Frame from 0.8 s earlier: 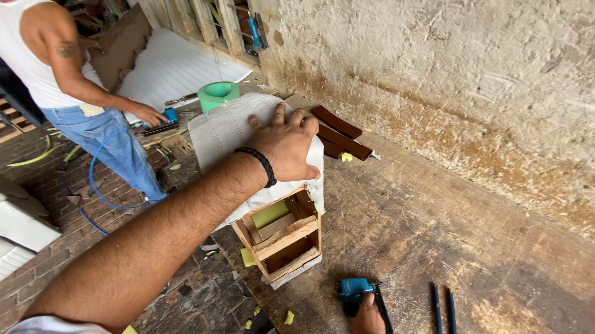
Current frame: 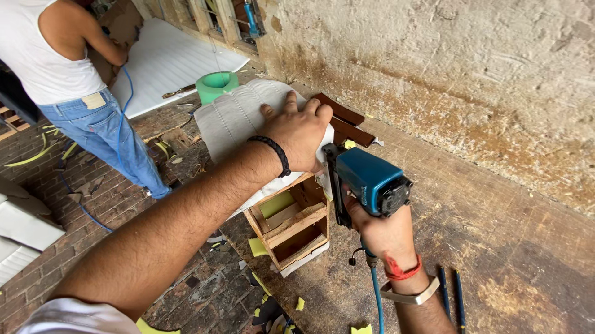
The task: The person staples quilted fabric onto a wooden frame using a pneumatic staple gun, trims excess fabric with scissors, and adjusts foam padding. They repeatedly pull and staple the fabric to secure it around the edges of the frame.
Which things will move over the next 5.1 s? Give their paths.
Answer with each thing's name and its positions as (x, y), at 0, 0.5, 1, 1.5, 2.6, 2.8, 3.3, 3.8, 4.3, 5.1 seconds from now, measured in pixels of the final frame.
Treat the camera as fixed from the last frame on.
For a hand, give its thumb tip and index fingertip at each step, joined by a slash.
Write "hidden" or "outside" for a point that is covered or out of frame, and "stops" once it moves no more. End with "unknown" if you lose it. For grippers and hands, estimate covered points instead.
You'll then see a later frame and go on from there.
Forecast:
blue pneumatic staple gun: (364, 184) (367, 194) (355, 195) (326, 217) (349, 239) (354, 240) (361, 240) (338, 280) (324, 256) (338, 286)
wooden frame with white quilted fabric: (274, 176) (271, 176) (277, 172) (274, 167) (280, 164) (282, 164) (279, 164) (293, 161) (287, 168) (287, 170)
left hand: (319, 175)/(322, 117) (291, 145)/(284, 106) (285, 187)/(308, 114) (263, 214)/(312, 121) (280, 196)/(288, 179) (277, 194)/(292, 183) (280, 199)/(286, 158) (299, 170)/(310, 139) (310, 185)/(317, 158) (289, 159)/(315, 159)
right hand: (347, 202)/(351, 178) (348, 208)/(352, 192) (339, 219)/(342, 195) (308, 234)/(316, 213) (321, 253)/(329, 247) (322, 253)/(328, 250) (325, 260)/(335, 255) (315, 314)/(333, 266) (283, 288)/(317, 246) (295, 302)/(331, 268)

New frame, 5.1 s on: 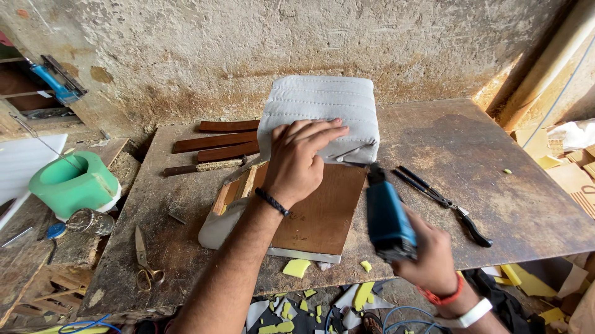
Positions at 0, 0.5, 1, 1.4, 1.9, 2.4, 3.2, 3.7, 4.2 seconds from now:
blue pneumatic staple gun: (388, 218) (379, 209) (396, 204) stops
wooden frame with white quilted fabric: (307, 165) (308, 162) (314, 162) (347, 153) (370, 186) (308, 197) (314, 214) (310, 214) (306, 213)
left hand: (311, 151)/(345, 130) (307, 168)/(326, 160) (284, 174)/(269, 161) (333, 157)/(281, 155) (352, 215)/(325, 163) (249, 324)/(231, 299) (346, 310)/(341, 287) (343, 296)/(340, 290) (343, 294)/(334, 270)
right hand: (390, 246)/(395, 199) (381, 226)/(384, 209) (346, 119)/(314, 110) (337, 108)/(313, 102) (395, 209)/(380, 173) (341, 333)/(328, 291) (353, 307)/(347, 284) (344, 304)/(350, 292) (346, 307)/(355, 297)

